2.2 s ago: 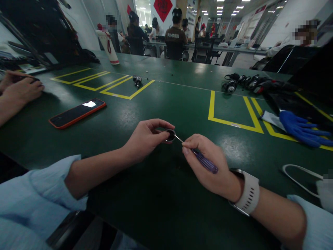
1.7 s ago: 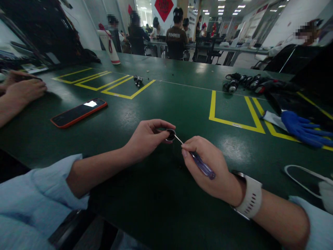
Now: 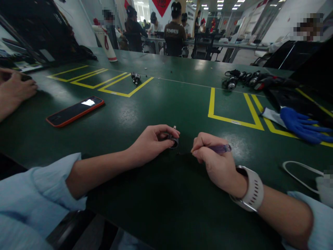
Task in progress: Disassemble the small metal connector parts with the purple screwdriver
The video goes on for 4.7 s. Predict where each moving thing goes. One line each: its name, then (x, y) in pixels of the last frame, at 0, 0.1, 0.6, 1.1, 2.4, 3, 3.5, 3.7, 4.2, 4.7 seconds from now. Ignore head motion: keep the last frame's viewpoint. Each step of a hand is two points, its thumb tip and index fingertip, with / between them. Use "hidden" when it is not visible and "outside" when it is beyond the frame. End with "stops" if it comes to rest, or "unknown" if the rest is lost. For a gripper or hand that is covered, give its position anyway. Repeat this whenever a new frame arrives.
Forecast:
purple screwdriver: (207, 151) (207, 150) (208, 146) (214, 137) (192, 161) (186, 184) (182, 181) (182, 178) stops
round metal connector: (173, 141) (173, 141) (175, 141) (174, 133) (172, 136) (173, 127) (171, 94) (160, 85) (150, 84) (150, 85)
left hand: (177, 143)/(180, 139) (177, 143)/(180, 139) (179, 144)/(182, 140) (176, 139)/(177, 125) (171, 137)/(175, 133) (173, 132)/(174, 120) (165, 99)/(170, 92) (153, 90)/(160, 87) (146, 90)/(153, 88) (134, 76)/(128, 73)
right hand: (196, 151)/(200, 159) (197, 150)/(202, 159) (199, 145)/(203, 155) (207, 136)/(210, 139) (181, 157)/(179, 161) (179, 184)/(177, 187) (177, 184)/(173, 184) stops

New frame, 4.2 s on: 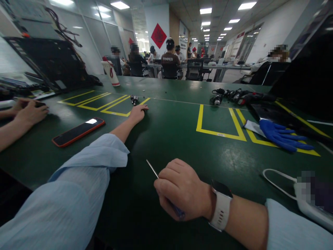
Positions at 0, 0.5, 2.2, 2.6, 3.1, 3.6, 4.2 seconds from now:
purple screwdriver: (165, 187) (165, 189) (180, 152) (194, 133) (196, 135) (195, 140) (183, 165)
round metal connector: (136, 101) (136, 101) hidden (177, 127) (180, 139) (164, 144) (163, 154)
left hand: (143, 111)/(149, 109) (133, 100)/(129, 98) unknown
right hand: (161, 192)/(159, 192) (161, 191)/(159, 193) (172, 150)/(171, 152) (190, 127)/(189, 130) (184, 133)/(190, 133) (190, 133)/(187, 143) (175, 160)/(172, 163)

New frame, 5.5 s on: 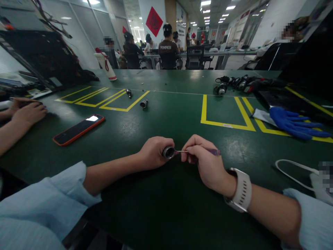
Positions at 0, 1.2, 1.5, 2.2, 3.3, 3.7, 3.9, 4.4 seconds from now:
purple screwdriver: (198, 152) (197, 148) (196, 153) (197, 152) (194, 148) (192, 149) (195, 148) (192, 151)
round metal connector: (169, 152) (167, 147) (167, 148) (166, 149) (166, 148) (165, 148) (164, 145) (161, 144)
right hand: (188, 150)/(186, 155) (188, 146)/(187, 147) (185, 148)/(182, 151) (186, 148)/(185, 150) (185, 144)/(185, 145) (183, 146)/(183, 147) (186, 144)/(185, 146) (183, 145)/(179, 148)

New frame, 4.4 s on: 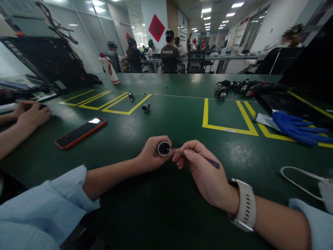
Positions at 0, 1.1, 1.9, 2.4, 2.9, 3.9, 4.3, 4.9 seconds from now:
purple screwdriver: (195, 156) (184, 147) (240, 104) (235, 111) (233, 109) (199, 131) (189, 143) (192, 135)
round metal connector: (146, 108) (146, 108) (146, 108) (146, 105) (161, 121) (164, 123) (168, 134) (167, 133)
round metal connector: (163, 149) (173, 142) (234, 106) (232, 111) (230, 111) (222, 109) stops
left hand: (176, 153)/(169, 153) (175, 149)/(179, 138) (152, 104)/(141, 92) (150, 106)/(145, 104) (169, 125)/(166, 121) (170, 127)/(170, 125) (175, 137)/(171, 138) (175, 137)/(171, 138)
right hand: (185, 151)/(181, 153) (174, 157)/(172, 148) (233, 108)/(234, 103) (230, 115)/(232, 110) (224, 107)/(225, 109) (194, 125)/(189, 132) (180, 139)/(177, 144) (182, 133)/(181, 137)

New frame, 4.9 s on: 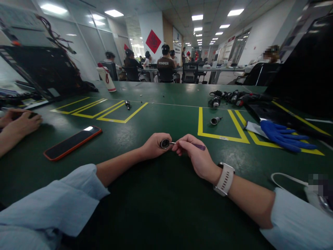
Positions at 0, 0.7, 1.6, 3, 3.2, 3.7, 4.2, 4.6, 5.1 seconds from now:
purple screwdriver: (189, 145) (187, 146) (186, 144) (180, 157) (183, 155) (181, 147) (204, 127) (236, 117) (227, 117)
round metal connector: (165, 144) (165, 143) (164, 144) (163, 141) (162, 139) (173, 147) (195, 123) (230, 119) (223, 122)
left hand: (172, 146)/(169, 147) (172, 146)/(168, 147) (175, 148)/(169, 149) (173, 146)/(168, 144) (174, 142)/(168, 142) (173, 153)/(182, 134) (172, 143)/(172, 126) (175, 147)/(178, 138) (175, 148)/(179, 144)
right hand: (179, 142)/(178, 147) (177, 143)/(177, 147) (177, 141)/(176, 145) (171, 156)/(168, 158) (174, 152)/(172, 155) (175, 153)/(174, 147) (196, 128)/(199, 123) (228, 113)/(231, 111) (217, 116)/(218, 112)

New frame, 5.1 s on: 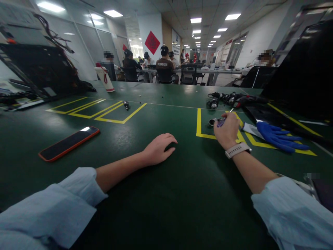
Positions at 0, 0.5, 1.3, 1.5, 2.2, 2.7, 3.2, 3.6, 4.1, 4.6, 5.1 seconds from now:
purple screwdriver: (225, 119) (166, 162) (173, 147) (208, 121) (224, 126) (182, 156) (182, 154) (196, 149) (190, 156) (190, 155) (189, 166)
round metal connector: (221, 124) (220, 124) (220, 124) (221, 125) (222, 126) (176, 158) (175, 159) (172, 153) (166, 146) (164, 146) (163, 148)
left hand: (174, 149)/(178, 145) (177, 192)/(179, 189) (181, 172)/(186, 167) (182, 174)/(192, 166) (182, 173)/(191, 165) (177, 165)/(177, 154) (171, 165)/(176, 159) (168, 161)/(168, 164) (165, 144)/(164, 138) (163, 145)/(166, 138) (166, 151)/(167, 141)
right hand: (215, 117)/(216, 113) (157, 164)/(157, 161) (168, 146)/(168, 146) (204, 121)/(202, 116) (216, 122)/(218, 118) (177, 168)/(175, 160) (177, 168)/(175, 158) (188, 149)/(182, 145) (182, 150)/(181, 166) (182, 148)/(182, 165) (179, 164)/(172, 167)

